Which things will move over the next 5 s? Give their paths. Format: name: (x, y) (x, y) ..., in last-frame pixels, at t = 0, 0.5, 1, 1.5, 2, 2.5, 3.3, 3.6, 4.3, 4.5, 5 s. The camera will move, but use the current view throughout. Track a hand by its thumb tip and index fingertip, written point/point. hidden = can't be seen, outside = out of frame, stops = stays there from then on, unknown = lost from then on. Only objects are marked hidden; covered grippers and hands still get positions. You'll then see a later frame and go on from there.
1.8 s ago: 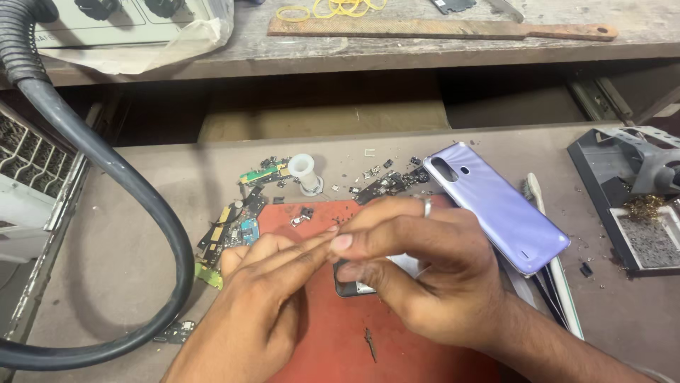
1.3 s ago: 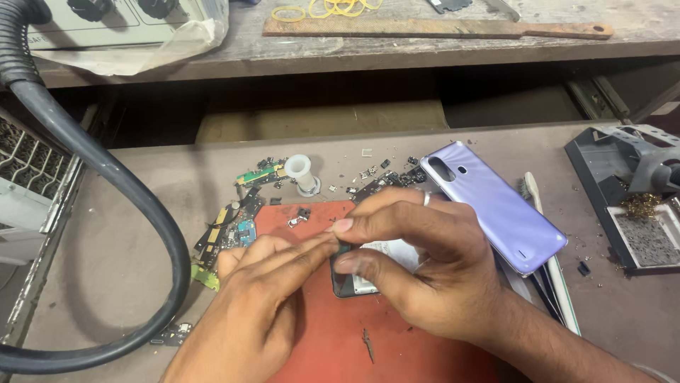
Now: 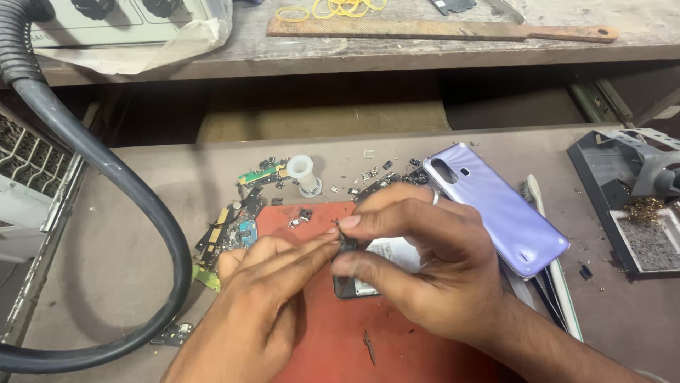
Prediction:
black and teal precision screwdriver: (346, 244) (350, 243) (337, 268) (340, 255) (342, 251) (340, 261) (346, 253) (357, 243) (372, 218) stops
left hand: (291, 295)/(334, 245) (285, 298)/(333, 246) (288, 296)/(341, 240) (288, 294)/(331, 247) (285, 295)/(330, 249) (287, 297)/(332, 241) (317, 285)/(331, 267) (309, 296)/(331, 274) (336, 306)/(336, 286) (335, 301)/(333, 290) (317, 281)/(325, 269)
right hand: (343, 264)/(350, 230) (349, 259)/(350, 230) (345, 276)/(333, 250) (351, 257)/(338, 233) (353, 271)/(345, 236) (342, 292)/(342, 246) (357, 270)/(342, 234) (359, 257)/(346, 201) (365, 227)/(379, 179) (369, 222)/(380, 175) (372, 219)/(380, 175)

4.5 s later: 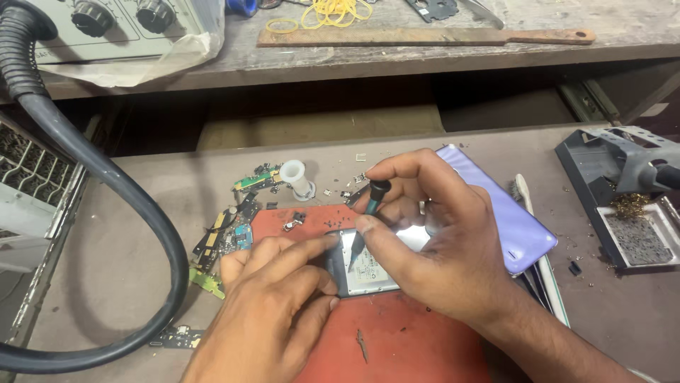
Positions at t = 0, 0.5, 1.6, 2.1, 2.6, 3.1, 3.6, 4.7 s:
black and teal precision screwdriver: (368, 218) (369, 218) (373, 206) (357, 216) (342, 232) (334, 229) (350, 215) (334, 227)
left hand: (333, 304)/(330, 292) (315, 284)/(322, 272) (318, 263)/(313, 231) (340, 296)/(307, 231) (340, 295)/(305, 234) (342, 294)/(309, 243) stops
right hand: (365, 225)/(374, 180) (368, 223)/(374, 179) (374, 215)/(398, 166) (360, 227)/(374, 194) (335, 249)/(348, 213) (339, 241)/(339, 217) (344, 230)/(354, 197) (328, 248)/(335, 212)

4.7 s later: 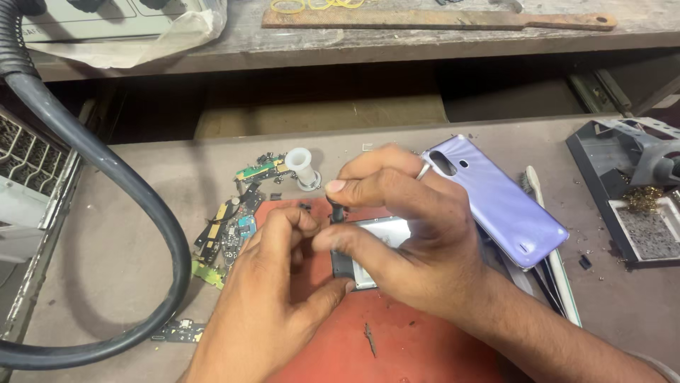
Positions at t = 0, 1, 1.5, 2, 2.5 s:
right hand: (331, 238)/(339, 201) (342, 231)/(342, 189) (346, 218)/(337, 181) (348, 221)/(340, 197) (348, 218)/(343, 190)

